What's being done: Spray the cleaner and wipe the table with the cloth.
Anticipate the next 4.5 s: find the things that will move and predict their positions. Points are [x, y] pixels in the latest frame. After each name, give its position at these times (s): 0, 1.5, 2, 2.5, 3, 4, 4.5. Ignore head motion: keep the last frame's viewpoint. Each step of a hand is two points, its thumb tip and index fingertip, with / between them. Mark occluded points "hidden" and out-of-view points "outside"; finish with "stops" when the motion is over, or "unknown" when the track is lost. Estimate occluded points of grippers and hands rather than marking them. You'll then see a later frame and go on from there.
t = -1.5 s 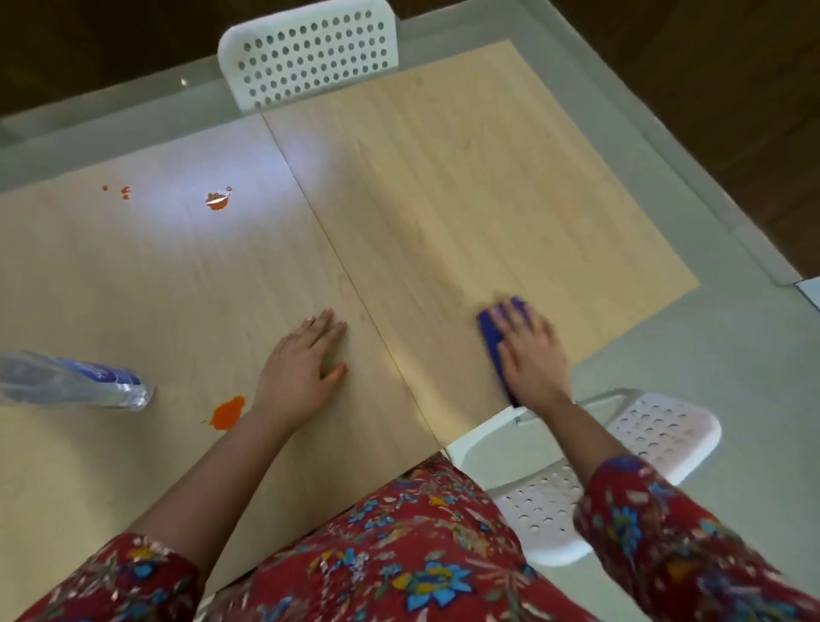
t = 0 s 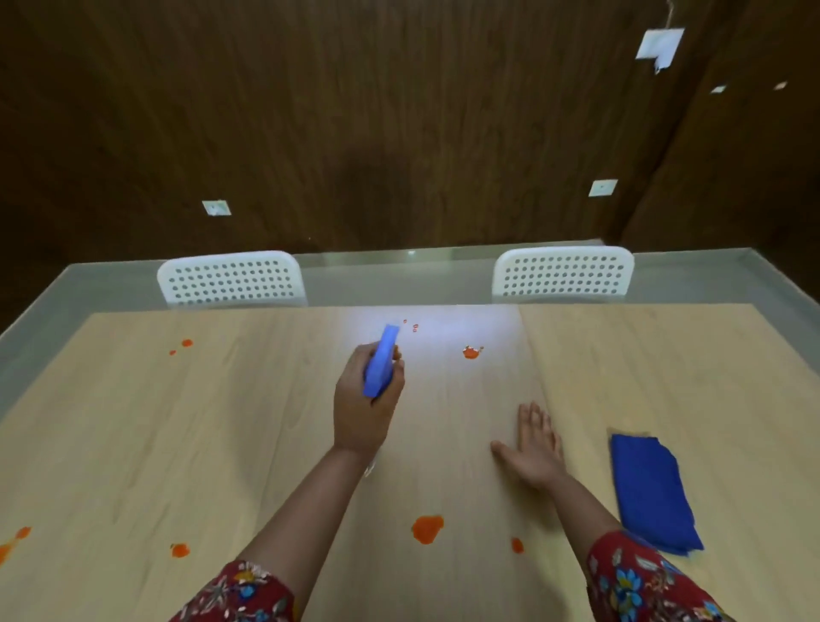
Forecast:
clear spray bottle with blue nozzle: [377, 404] [259, 462] [315, 524] [324, 584] outside outside [202, 505]
left hand: [398, 361]/[396, 353] [304, 335]/[296, 360] [384, 395]/[373, 416] [410, 450]/[395, 478] [260, 493]/[250, 522] [448, 528]/[429, 558] [210, 390]/[214, 411]
right hand: [494, 439]/[526, 404] [487, 437]/[523, 404] [492, 428]/[521, 405] [511, 416]/[523, 404] [495, 482]/[509, 463] [543, 563]/[555, 529] [376, 495]/[376, 471]

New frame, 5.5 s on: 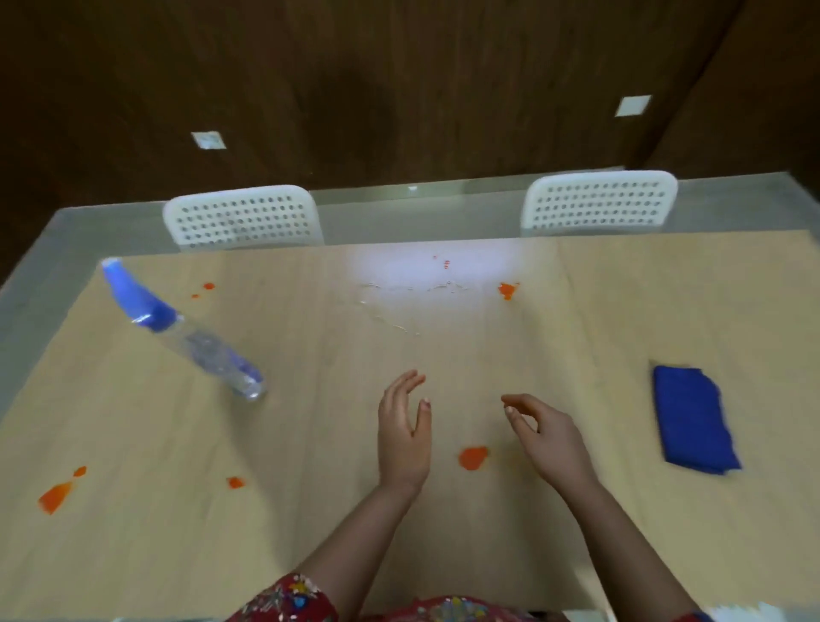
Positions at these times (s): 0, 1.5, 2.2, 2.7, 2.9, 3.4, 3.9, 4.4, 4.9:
blue cloth: [693, 418] [574, 310] [543, 285] [539, 295] [525, 264] [491, 261] [488, 254] [428, 272] [378, 314]
left hand: [422, 399]/[423, 376] [418, 300]/[410, 286] [413, 302]/[404, 287] [413, 302]/[403, 287] [413, 301]/[403, 287] [412, 299]/[402, 284] [414, 299]/[404, 284] [319, 316]/[309, 305] [316, 318]/[306, 305]
right hand: [508, 407]/[500, 399] [564, 294]/[573, 280] [534, 277]/[532, 259] [531, 291]/[525, 272] [512, 255]/[515, 241] [482, 251]/[483, 235] [476, 246]/[479, 228] [417, 267]/[412, 251] [370, 315]/[355, 298]

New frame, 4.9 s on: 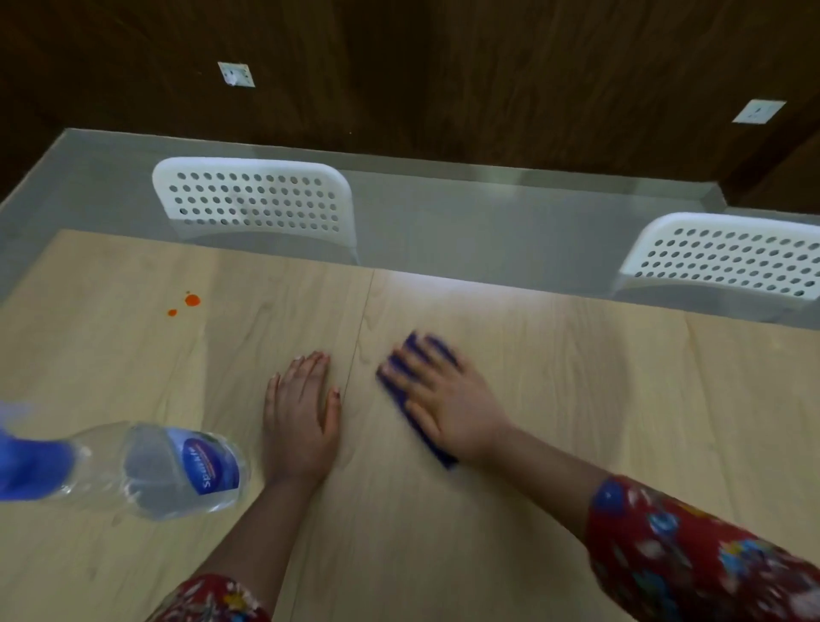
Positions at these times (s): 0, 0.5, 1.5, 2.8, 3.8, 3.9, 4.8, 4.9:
blue cloth: [423, 395] [404, 411] [377, 339] [708, 535] [509, 466] [535, 396] [417, 545] [479, 458]
left hand: [334, 390]/[323, 360] [329, 390]/[325, 358] [325, 392]/[326, 358] [445, 445]/[445, 406] [310, 496]/[314, 453] [309, 496]/[316, 453] [295, 498]/[306, 446] [307, 497]/[313, 450]
right hand: [412, 396]/[393, 362] [394, 423]/[359, 400] [358, 329]/[367, 294] [691, 522]/[701, 475] [497, 463]/[483, 416] [518, 386]/[520, 346] [401, 550]/[401, 489] [457, 452]/[465, 406]

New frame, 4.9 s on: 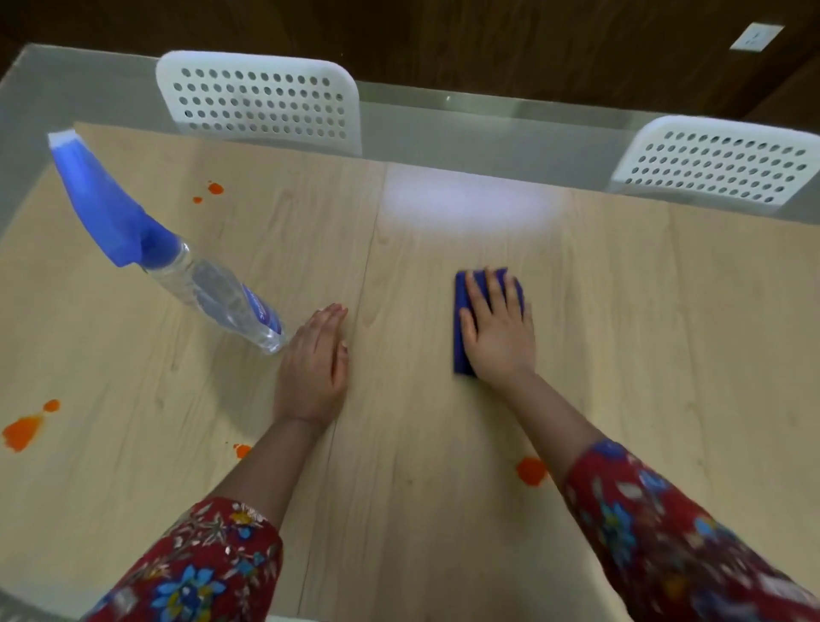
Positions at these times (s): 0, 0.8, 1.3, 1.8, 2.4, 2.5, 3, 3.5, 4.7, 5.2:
blue cloth: [484, 318] [705, 481] [549, 490] [531, 508] [654, 396] [692, 433] [654, 479] [622, 480] [379, 524] [548, 435]
left hand: [340, 344]/[341, 311] [461, 403]/[445, 343] [461, 401]/[445, 343] [432, 424]/[425, 374] [476, 539]/[463, 417] [475, 538]/[462, 416] [477, 540]/[463, 417] [476, 541]/[463, 417] [307, 597]/[307, 454] [297, 584]/[313, 443]
right hand: [466, 313]/[472, 278] [676, 464]/[699, 427] [527, 493]/[522, 440] [514, 517]/[498, 468] [634, 388]/[643, 350] [670, 424]/[679, 383] [640, 473]/[648, 429] [608, 480]/[611, 432] [353, 533]/[369, 472] [527, 428]/[559, 394]

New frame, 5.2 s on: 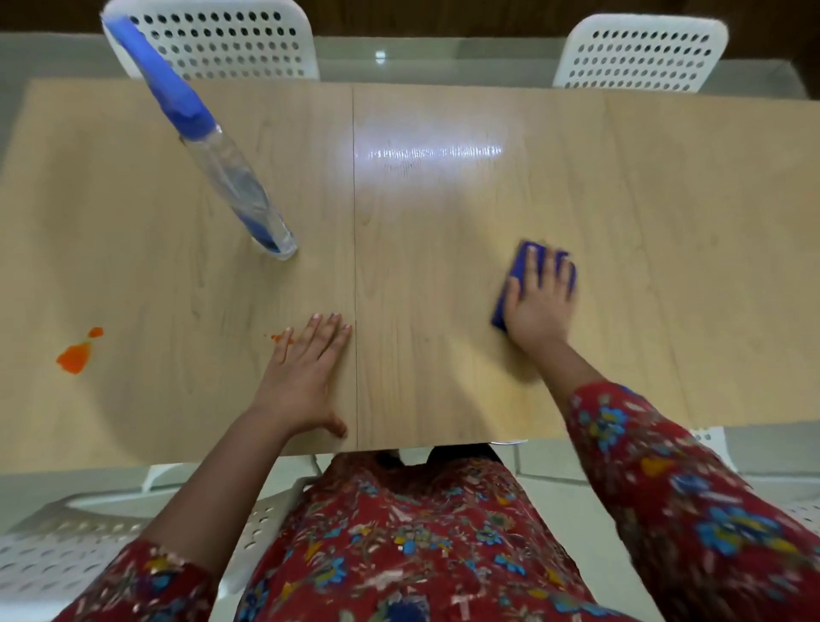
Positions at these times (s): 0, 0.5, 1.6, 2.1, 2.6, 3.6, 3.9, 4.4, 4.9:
blue cloth: [532, 285] [453, 274] [553, 355] [512, 347] [535, 295] [517, 320] [530, 320] [535, 289] [535, 175]
left hand: [352, 427]/[343, 316] [352, 421]/[331, 320] [429, 351]/[412, 346] [522, 302]/[531, 328] [482, 273]/[496, 275] [449, 262]/[496, 291] [470, 274]/[491, 293] [476, 210]/[478, 219] [461, 220]/[480, 173]
right hand: [515, 278]/[536, 253] [434, 278]/[431, 244] [582, 331]/[607, 310] [512, 338]/[510, 329] [604, 294]/[576, 281] [603, 268]/[535, 302] [593, 280]/[558, 285] [587, 214]/[574, 222] [598, 219]/[604, 210]

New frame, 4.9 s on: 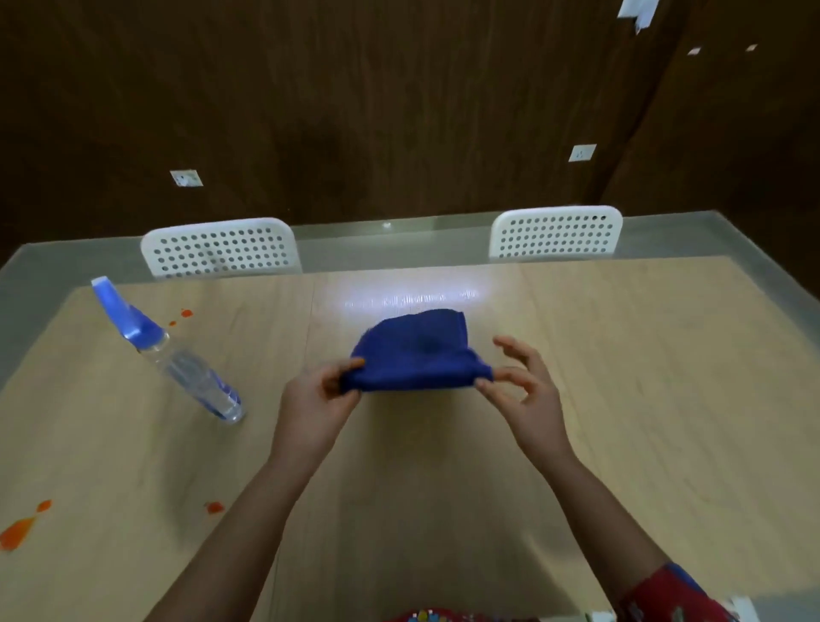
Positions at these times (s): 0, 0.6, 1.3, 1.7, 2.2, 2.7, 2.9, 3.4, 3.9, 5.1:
blue cloth: [415, 354] [415, 398] [509, 360] [527, 341] [526, 310] [437, 301] [346, 323] [373, 395] [567, 492] [527, 503]
left hand: [358, 393]/[365, 357] [384, 368]/[376, 349] [447, 314]/[440, 286] [387, 332]/[379, 309] [387, 334]/[380, 310] [308, 376]/[301, 356] [297, 372]/[283, 349] [299, 376]/[295, 356] [366, 504]/[340, 440] [279, 601]/[266, 484]
right hand: [477, 386]/[482, 378] [454, 360]/[468, 372] [530, 367]/[554, 352] [506, 326]/[515, 307] [503, 295]/[517, 280] [411, 289]/[420, 271] [321, 320]/[320, 297] [343, 401]/[340, 369] [529, 470]/[550, 436] [492, 486]/[507, 451]

